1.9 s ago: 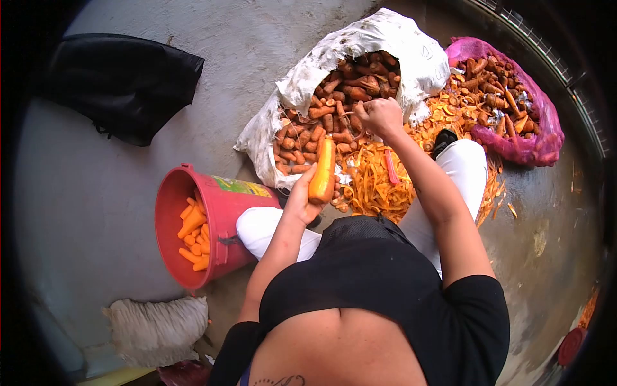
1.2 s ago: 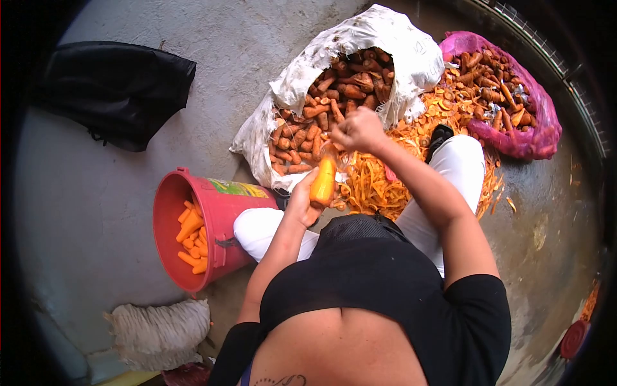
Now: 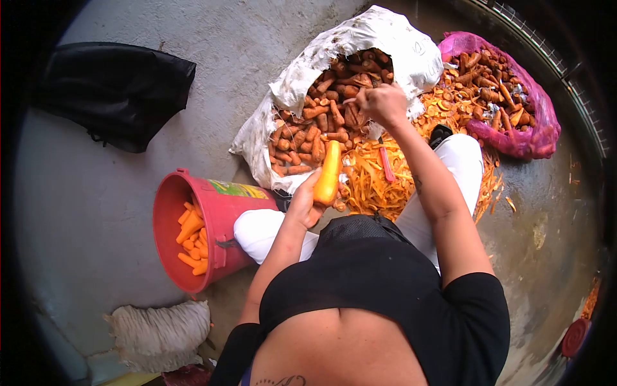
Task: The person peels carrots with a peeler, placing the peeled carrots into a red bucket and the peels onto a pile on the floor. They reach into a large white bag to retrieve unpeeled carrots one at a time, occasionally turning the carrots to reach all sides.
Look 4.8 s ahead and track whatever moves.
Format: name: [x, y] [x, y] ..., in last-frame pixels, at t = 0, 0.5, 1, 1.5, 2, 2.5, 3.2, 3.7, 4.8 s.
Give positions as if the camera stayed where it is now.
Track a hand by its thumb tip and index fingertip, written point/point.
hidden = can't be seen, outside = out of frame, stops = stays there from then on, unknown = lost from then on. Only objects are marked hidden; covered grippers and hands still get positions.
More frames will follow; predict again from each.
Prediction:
Y-shaped vegetable peeler: [355, 108] [324, 180] [344, 127] [326, 177] [340, 126] [325, 182] [341, 120] [325, 181] [322, 181]
left hand: [316, 167]/[333, 170] [311, 167]/[324, 164] [319, 169]/[335, 172] [312, 167]/[327, 166] [307, 167]/[326, 169] [311, 165]/[327, 164] [306, 159]/[326, 161] [311, 163]/[326, 164] [310, 162]/[325, 161]
right hand: [360, 88]/[374, 104] [324, 157]/[335, 162] [348, 111]/[362, 124] [326, 155]/[338, 157] [345, 108]/[354, 127] [321, 160]/[332, 164] [346, 102]/[350, 117] [324, 157]/[337, 162] [320, 154]/[331, 160]

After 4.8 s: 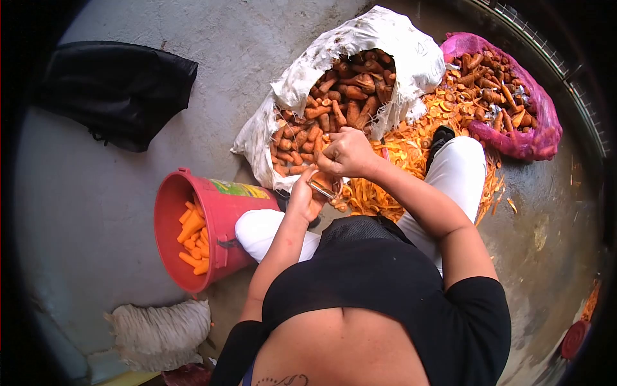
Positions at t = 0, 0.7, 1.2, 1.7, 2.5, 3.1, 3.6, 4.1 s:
Y-shaped vegetable peeler: [325, 181] [325, 178] [344, 131] [324, 175] [336, 135] [324, 173] [323, 172] [352, 105]
left hand: [313, 163]/[327, 161] [305, 164]/[323, 165] [314, 169]/[333, 173] [305, 162]/[321, 164] [300, 162]/[322, 166] [307, 164]/[326, 167] [302, 166]/[318, 166] [299, 169]/[318, 170]
right hand: [323, 155]/[334, 160] [326, 153]/[334, 159] [349, 112]/[361, 124] [323, 149]/[333, 156] [343, 115]/[349, 132] [327, 142]/[339, 149] [321, 152]/[335, 157] [357, 86]/[369, 102]

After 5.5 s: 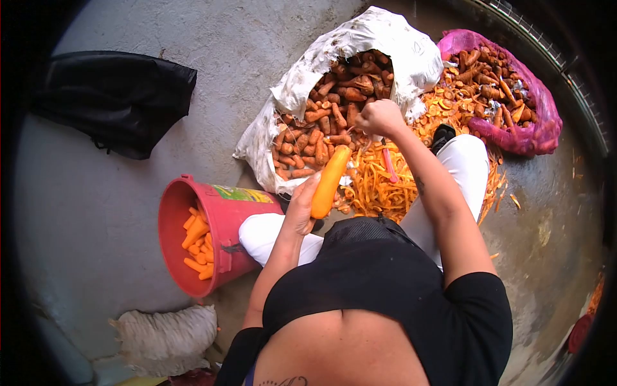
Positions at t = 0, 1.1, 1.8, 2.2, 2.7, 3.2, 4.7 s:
Y-shaped vegetable peeler: [359, 132] [354, 117] [368, 114] [329, 183] [370, 114] [355, 124] [373, 101]
right hand: [357, 114]/[372, 120] [357, 100]/[365, 107] [375, 94]/[386, 106] [327, 160]/[340, 166] [376, 95]/[387, 105] [358, 108]/[371, 120] [379, 83]/[388, 100]

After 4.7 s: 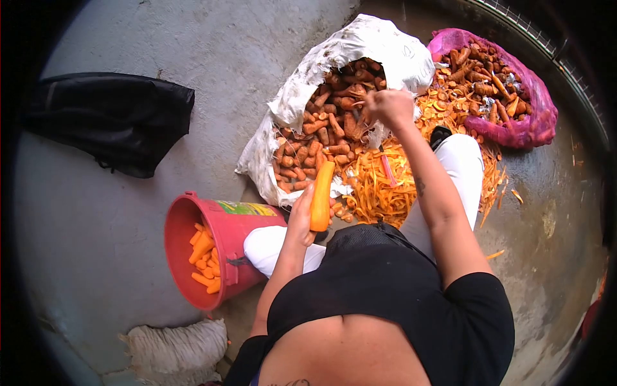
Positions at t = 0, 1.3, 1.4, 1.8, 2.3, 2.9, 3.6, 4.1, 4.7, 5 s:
large carrot: [321, 197] [306, 191] [305, 193] [304, 197] [316, 181] [304, 183] [314, 169] [321, 178] [302, 171] [307, 167]
Y-shaped vegetable peeler: [364, 110] [349, 118] [354, 127] [381, 166] [382, 167] [351, 146] [349, 172] [355, 177] [378, 157] [357, 149]
red-handled knife: [388, 171] [388, 171] [388, 171] [388, 171] [383, 140] [284, 107] [335, 141] [353, 153] [345, 136] [357, 151]
left hand: [309, 185]/[326, 187] [296, 177]/[330, 176] [292, 178]/[328, 179] [292, 191]/[327, 196] [326, 190]/[321, 186] [315, 183]/[315, 180] [321, 177]/[314, 169] [328, 185]/[320, 177] [308, 166]/[317, 158] [289, 154]/[306, 150]
right hand: [369, 91]/[379, 108] [350, 105]/[357, 128] [351, 123]/[363, 137] [382, 170]/[391, 167] [382, 170]/[394, 165] [350, 147]/[358, 150] [343, 172]/[345, 169] [352, 178]/[357, 180] [375, 162]/[376, 168] [350, 148]/[347, 154]

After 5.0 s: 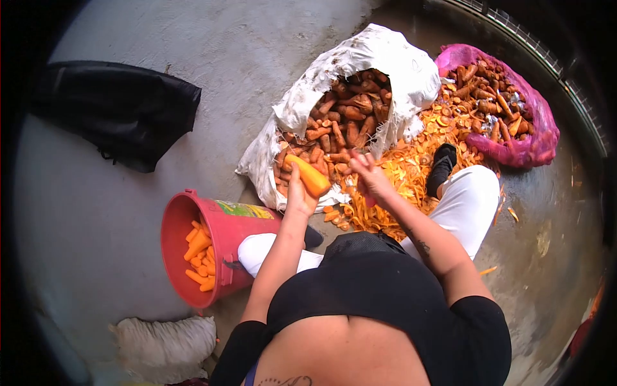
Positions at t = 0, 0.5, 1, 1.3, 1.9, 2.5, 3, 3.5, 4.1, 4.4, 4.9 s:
large carrot: [308, 176] [334, 161] [323, 172] [319, 175] [315, 174] [312, 176] [312, 179] [317, 186] [316, 185] [309, 184] [304, 190]
Y-shaped vegetable peeler: [359, 161] [370, 146] [363, 142] [350, 177] [342, 185] [342, 184] [341, 184] [346, 187] [393, 161] [381, 163] [382, 137]
red-handled knife: [366, 189] [387, 165] [368, 144] [339, 182] [330, 195] [330, 195] [337, 197] [342, 200] [362, 207] [352, 210] [312, 197]
left hand: [291, 162]/[308, 158] [284, 160]/[332, 151] [333, 181]/[321, 166] [321, 183]/[311, 171] [313, 182]/[304, 175] [310, 185]/[303, 174] [314, 184]/[304, 179] [325, 205]/[325, 193] [295, 165]/[328, 167] [321, 177]/[307, 168] [298, 181]/[307, 176]
right hand: [352, 160]/[348, 166] [361, 146]/[354, 147] [356, 144]/[353, 152] [343, 178]/[340, 177] [337, 188]/[335, 186] [336, 187]/[337, 192] [334, 186]/[337, 196] [342, 191]/[349, 199] [385, 156]/[373, 171] [373, 159]/[362, 175] [370, 130]/[357, 149]

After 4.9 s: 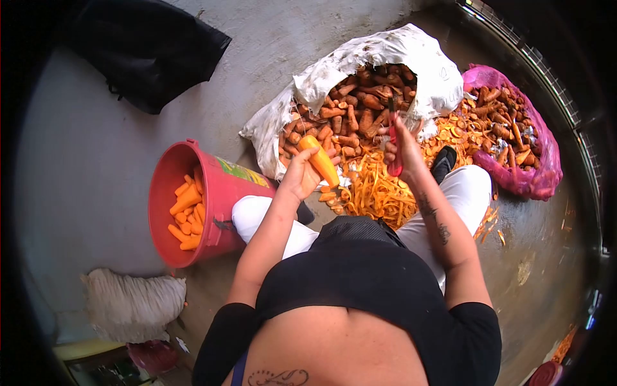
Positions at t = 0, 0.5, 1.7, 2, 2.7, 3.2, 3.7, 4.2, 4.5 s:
large carrot: [319, 160] [284, 158] [135, 190] hidden hidden hidden hidden hidden hidden
Y-shaped vegetable peeler: [409, 126] [392, 115] hidden hidden hidden hidden hidden hidden hidden
red-handled knife: [394, 142] [385, 137] [402, 158] [401, 164] [400, 172] [401, 174] stops
thick tapered peeled carrot: [186, 199] [186, 199] [186, 199] [186, 199] [186, 199] [186, 199] [178, 197] [202, 175] [205, 176]
left hand: [316, 148]/[325, 147] [271, 149]/[282, 149] [142, 185]/[132, 189] [187, 224]/[182, 222] [190, 227]/[188, 232] [174, 205]/[168, 202] [182, 196]/[173, 188] [201, 181]/[190, 179] [199, 188]/[189, 183]
right hand: [400, 117]/[381, 132] [380, 111]/[378, 122] [398, 149]/[398, 164] [395, 153]/[395, 168] [394, 160]/[393, 175] [396, 163]/[397, 177] [396, 165]/[408, 161] [400, 165]/[415, 159] [397, 165]/[409, 159]

